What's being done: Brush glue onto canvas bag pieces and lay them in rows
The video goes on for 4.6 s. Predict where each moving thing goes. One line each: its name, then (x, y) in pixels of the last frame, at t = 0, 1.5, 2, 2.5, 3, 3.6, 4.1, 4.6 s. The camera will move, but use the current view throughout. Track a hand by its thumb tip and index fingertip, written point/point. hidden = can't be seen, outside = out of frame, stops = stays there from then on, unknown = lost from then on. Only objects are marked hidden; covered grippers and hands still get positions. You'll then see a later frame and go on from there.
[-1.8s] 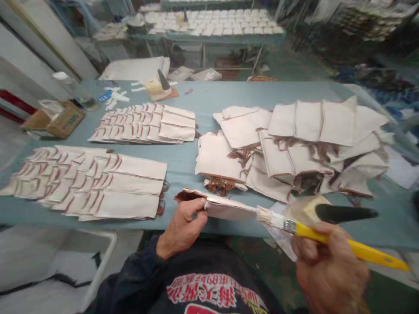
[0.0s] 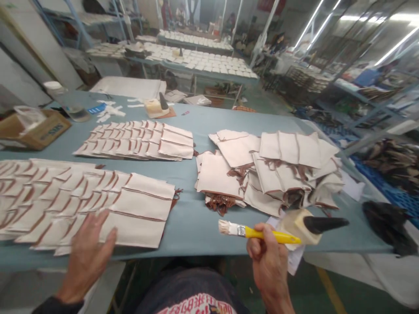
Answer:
yellow-handled glue brush: (259, 234) (318, 257) (343, 288) (356, 301) outside (316, 287) (301, 258) (303, 247)
cream canvas bag piece with brown trim: (219, 178) (239, 227) (243, 273) (252, 272) (241, 253) (233, 250) (236, 246) (231, 238)
left hand: (116, 231)/(114, 210) (252, 244)/(260, 243) (216, 283)/(216, 242) (256, 306)/(265, 299) (271, 300)/(274, 308) (262, 288)/(264, 299) (254, 295)/(269, 312) (233, 255)/(236, 264)
right hand: (266, 224)/(256, 229) (295, 255)/(296, 244) (302, 290)/(307, 290) (316, 303)/(317, 298) (291, 313)/(294, 313) (295, 279)/(295, 278) (285, 257)/(284, 251) (285, 245)/(284, 243)

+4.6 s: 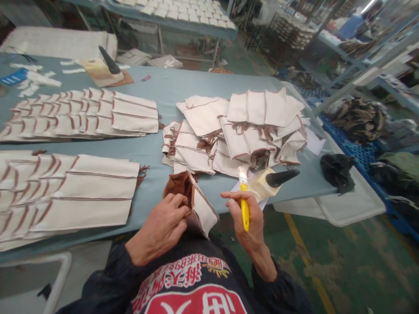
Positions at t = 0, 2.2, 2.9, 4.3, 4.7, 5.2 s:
yellow-handled glue brush: (244, 201) (241, 198) (249, 221) (257, 215) (229, 232) (239, 219)
cream canvas bag piece with brown trim: (193, 205) (203, 213) (187, 192) (188, 200) (185, 200) (183, 207)
left hand: (183, 220)/(186, 227) (184, 200)/(189, 210) (182, 210)/(185, 226) (183, 218)/(187, 233) (180, 219)/(183, 236) (187, 219)/(184, 233)
right hand: (229, 202)/(229, 200) (231, 198)/(222, 198) (236, 213)/(224, 218) (244, 203)/(237, 210) (215, 222)/(210, 235) (244, 206)/(234, 219)

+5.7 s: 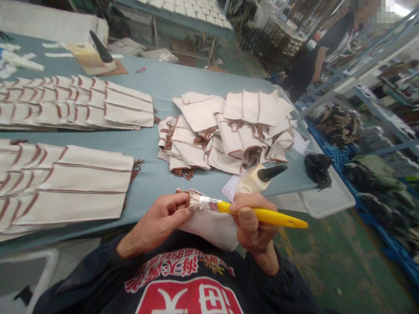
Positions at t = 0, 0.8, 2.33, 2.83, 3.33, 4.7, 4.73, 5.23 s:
yellow-handled glue brush: (225, 191) (212, 182) (258, 208) (240, 203) (256, 196) (239, 222) (238, 222) (241, 187)
cream canvas bag piece with brown trim: (208, 222) (197, 212) (206, 223) (201, 221) (196, 212) (182, 188) (182, 188) (186, 191)
left hand: (195, 209)/(198, 216) (188, 232)/(186, 248) (191, 207)/(184, 219) (189, 208)/(194, 214) (180, 208)/(180, 221) (174, 214)/(178, 226) (174, 214)/(178, 226) (177, 215)/(180, 231)

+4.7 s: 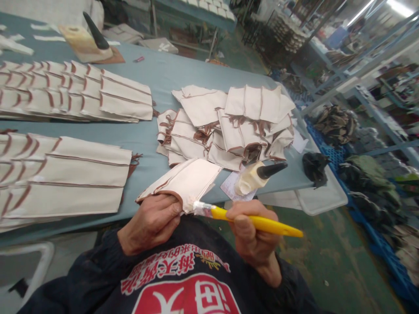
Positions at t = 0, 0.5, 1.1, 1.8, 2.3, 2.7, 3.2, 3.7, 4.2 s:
yellow-handled glue brush: (244, 219) (246, 183) (233, 167) (244, 170) (240, 177) (240, 173) (266, 187) (273, 200) (236, 221)
cream canvas bag piece with brown trim: (183, 183) (187, 186) (203, 206) (212, 198) (204, 198) (203, 195) (209, 203) (187, 177) (186, 175)
left hand: (175, 209)/(179, 222) (177, 211)/(181, 227) (179, 222)/(186, 235) (201, 192)/(198, 200) (196, 191)/(192, 199) (191, 189)/(194, 200) (193, 194)/(194, 205) (181, 193)/(175, 212) (178, 194)/(177, 211)
right hand: (232, 222)/(220, 228) (246, 183)/(236, 179) (227, 170)/(220, 165) (249, 175)/(236, 168) (237, 173)/(228, 176) (239, 174)/(229, 177) (259, 182)/(246, 182) (262, 196)/(245, 198) (228, 222)/(216, 224)

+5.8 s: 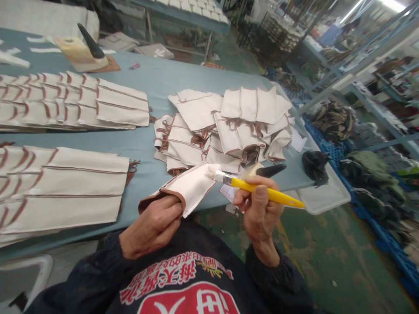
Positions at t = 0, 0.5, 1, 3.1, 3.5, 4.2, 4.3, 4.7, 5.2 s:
yellow-handled glue brush: (252, 188) (223, 170) (226, 184) (279, 203) (273, 207) (246, 218) (237, 221) (234, 221) (252, 194)
cream canvas bag piece with brown trim: (185, 189) (195, 200) (202, 193) (208, 208) (188, 193) (190, 183) stops
left hand: (175, 211)/(178, 227) (177, 226)/(191, 231) (194, 201)/(193, 209) (195, 211)/(197, 223) (190, 204)/(192, 221) (183, 196)/(186, 209) (182, 195)/(186, 208) (180, 199)/(186, 210) (179, 199)/(180, 216)
right hand: (257, 186)/(244, 184) (215, 168)/(208, 167) (219, 184)/(209, 178) (271, 202)/(252, 199) (253, 205)/(242, 209) (223, 222)/(214, 220) (222, 219)/(214, 220) (224, 214)/(213, 222) (256, 185)/(243, 195)

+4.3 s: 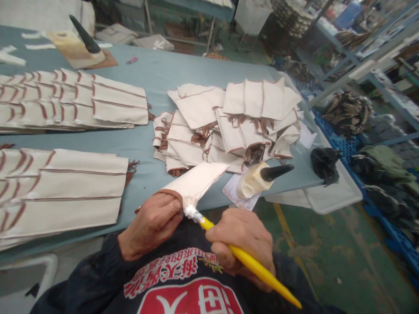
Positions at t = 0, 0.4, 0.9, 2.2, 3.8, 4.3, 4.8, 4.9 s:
yellow-handled glue brush: (236, 249) (233, 247) (254, 210) (256, 212) (207, 193) (230, 194) (274, 200) (270, 198)
cream canvas bag piece with brown trim: (190, 185) (191, 184) (190, 186) (154, 197) hidden (114, 181) stops
left hand: (178, 205)/(182, 219) (176, 209)/(182, 221) (175, 209)/(174, 229) (124, 220)/(122, 219) unknown
right hand: (217, 248)/(209, 244) (220, 241)/(208, 244) (259, 200)/(245, 210) (258, 201)/(248, 208) (206, 181)/(203, 191) (242, 186)/(233, 194) (279, 195)/(268, 198) (274, 193)/(264, 196)

